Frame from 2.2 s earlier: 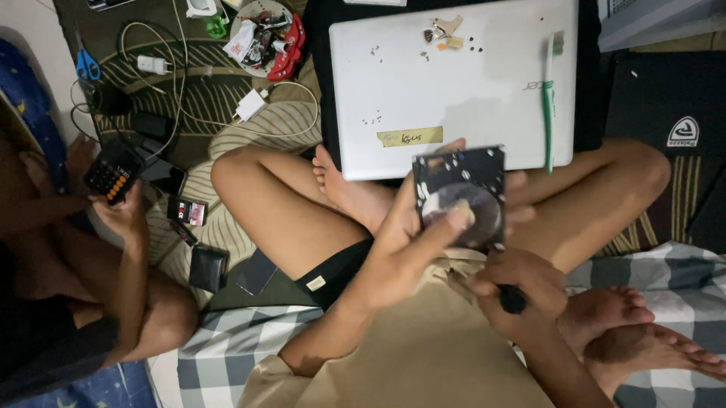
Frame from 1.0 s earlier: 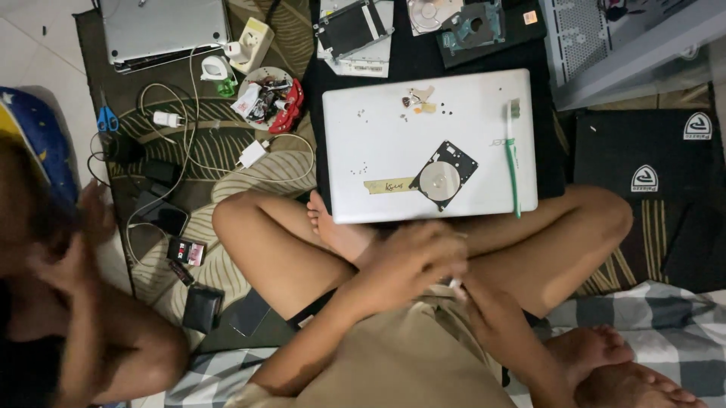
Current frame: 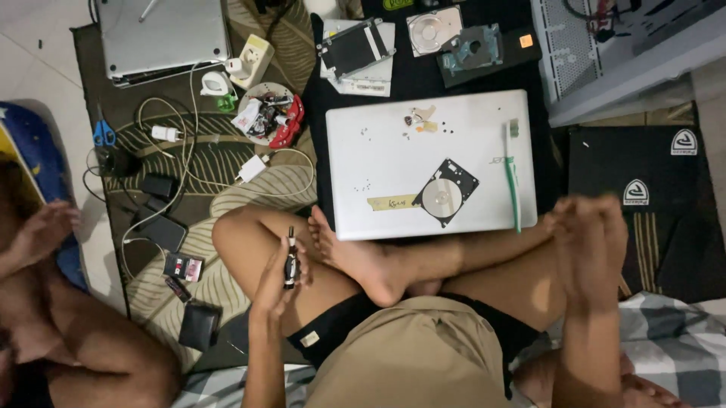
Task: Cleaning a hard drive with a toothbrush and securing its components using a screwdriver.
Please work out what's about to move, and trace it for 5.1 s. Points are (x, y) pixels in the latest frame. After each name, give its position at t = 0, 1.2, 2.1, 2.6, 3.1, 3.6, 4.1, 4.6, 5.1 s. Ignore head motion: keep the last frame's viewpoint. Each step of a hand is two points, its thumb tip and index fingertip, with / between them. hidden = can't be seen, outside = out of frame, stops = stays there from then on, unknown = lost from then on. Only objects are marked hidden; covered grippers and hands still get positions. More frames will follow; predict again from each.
black and silver screwdriver: (290, 261) (298, 243) (296, 243) (296, 240) (325, 286) (369, 306) (387, 304) (378, 303) (365, 306)
black screwdriver bit case: (497, 60) (497, 54) (496, 61) (511, 59) (437, 289) (428, 315) (448, 300) (451, 276) (438, 271)
blue-green circuit board: (472, 50) (472, 50) (470, 51) (463, 36) stops
left hand: (281, 237)/(303, 250) (293, 217)/(312, 231) (290, 217)/(315, 231) (291, 215)/(319, 227) (310, 256)/(339, 239) (396, 332)/(372, 320) (418, 322)/(394, 318) (408, 321)/(383, 318) (395, 321)/(370, 320)
right hand: (587, 206)/(586, 211) (511, 61)/(528, 14) (524, 83)/(533, 39) (548, 64)/(558, 51) (483, 301)/(464, 240) (459, 308)/(454, 259) (502, 263)/(491, 234) (512, 217)/(507, 226) (545, 220)/(537, 199)

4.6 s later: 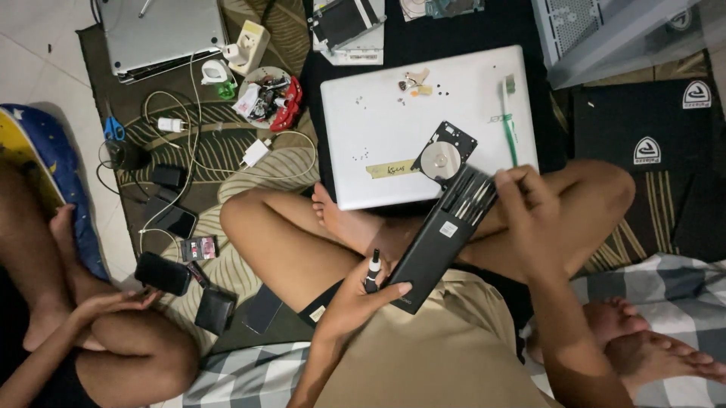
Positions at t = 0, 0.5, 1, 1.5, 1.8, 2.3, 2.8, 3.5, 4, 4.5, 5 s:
black and silver screwdriver: (373, 272) (361, 277) (362, 279) (364, 280) (365, 281) (362, 282) (365, 283) (370, 272) (385, 254) outside (442, 7)
black screwdriver bit case: (441, 238) (430, 235) (432, 237) (429, 239) (434, 239) (431, 238) (431, 238) (429, 245) (448, 239) outside (477, 26)
left hand: (403, 288)/(378, 286) (390, 290)/(366, 290) (392, 294)/(366, 294) (394, 295)/(370, 293) (395, 296)/(369, 294) (393, 296)/(368, 296) (397, 296)/(370, 297) (401, 285)/(376, 286) (416, 267)/(388, 269) (471, 9)/(452, 5) (450, 32)/(440, 23)
right hand: (503, 181)/(498, 190) (535, 179)/(526, 160) (513, 182)/(519, 175) (476, 187)/(478, 186) (469, 186)/(493, 160) (498, 185)/(512, 169) (464, 203)/(478, 179) (497, 199)/(493, 200) (565, 227)/(543, 226) (536, 228)/(541, 226) (531, 222)/(538, 222)

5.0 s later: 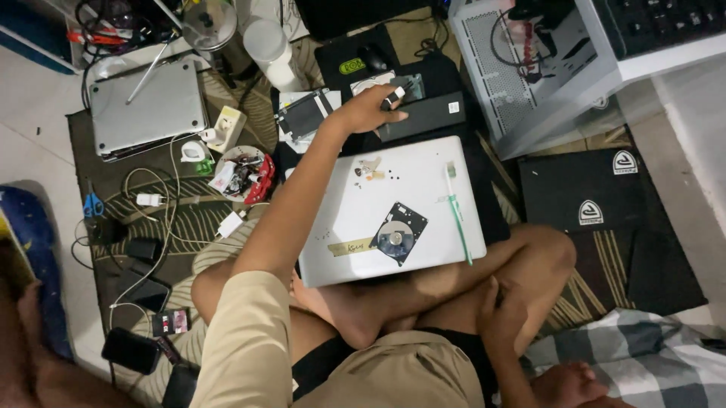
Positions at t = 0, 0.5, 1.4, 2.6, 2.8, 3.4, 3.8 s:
black and silver screwdriver: (392, 99) (398, 104) (355, 319) (421, 309) (471, 268) (434, 232) (434, 235)
black screwdriver bit case: (421, 117) (419, 118) (381, 148) stops
left hand: (401, 118)/(392, 111) (406, 124)/(394, 116) (373, 326)/(376, 301) (385, 304)/(393, 290) (376, 270)/(378, 249) (393, 271)/(395, 238) (394, 271)/(389, 238)
right hand: (492, 283)/(499, 283) (486, 282)/(492, 281) (394, 300)/(391, 290) (434, 320)/(435, 298) (491, 270)/(471, 253) (422, 244)/(474, 218) (415, 244)/(464, 218)

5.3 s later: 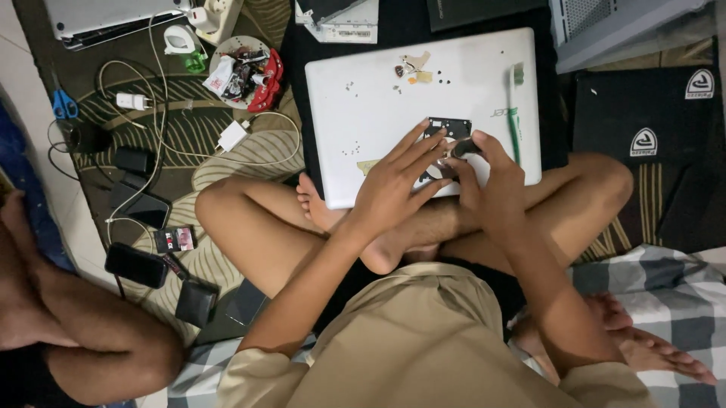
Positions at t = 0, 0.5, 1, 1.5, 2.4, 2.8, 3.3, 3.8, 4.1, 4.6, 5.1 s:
left hand: (448, 180)/(445, 147) (446, 181)/(444, 145) (450, 184)/(446, 142) (444, 172)/(450, 149) (439, 167)/(447, 153) stops
right hand: (453, 160)/(475, 135) (444, 163)/(458, 132) (458, 161)/(489, 125) (467, 164)/(492, 133) (467, 164)/(489, 135) (466, 165)/(487, 134) (463, 165)/(481, 133) (453, 166)/(484, 124) (457, 167)/(479, 130) (464, 163)/(481, 128) (473, 164)/(482, 127)

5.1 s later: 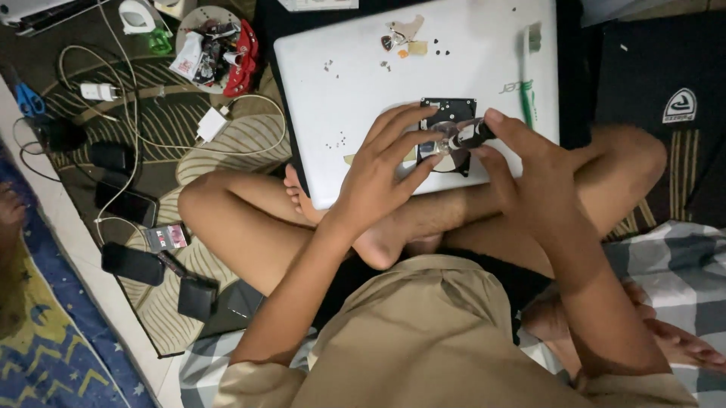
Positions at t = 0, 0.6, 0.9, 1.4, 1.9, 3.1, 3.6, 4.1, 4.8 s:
left hand: (437, 156)/(445, 134) (438, 160)/(439, 143) (438, 160)/(437, 144) (438, 160)/(438, 146) (442, 159)/(440, 151) stops
right hand: (479, 150)/(491, 108) (474, 161)/(477, 121) (468, 159)/(470, 119) (475, 155)/(469, 133) (463, 152)/(468, 123) (462, 155)/(470, 131) (473, 157)/(483, 128) (461, 154)/(475, 133) (473, 153)/(488, 123)

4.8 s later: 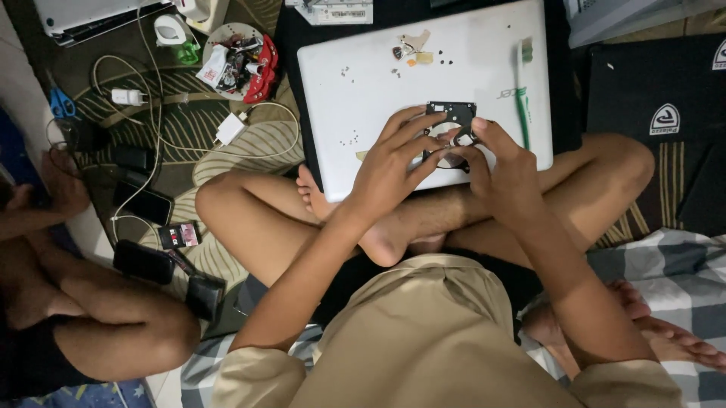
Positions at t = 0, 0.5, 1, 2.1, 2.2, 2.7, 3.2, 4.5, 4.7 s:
left hand: (442, 151)/(439, 149) (443, 152)/(440, 150) (445, 154)/(441, 152) (446, 154)/(441, 152) (447, 154)/(442, 152) (446, 154)/(442, 152) (446, 154)/(441, 152) (452, 161)/(450, 127) (455, 161)/(450, 134)
right hand: (471, 149)/(485, 119) (467, 153)/(478, 122) (463, 152)/(481, 119) (472, 149)/(483, 120) (470, 150)/(478, 123) (473, 150)/(485, 117) (472, 150)/(481, 121) (464, 150)/(471, 121) (464, 150)/(470, 121)

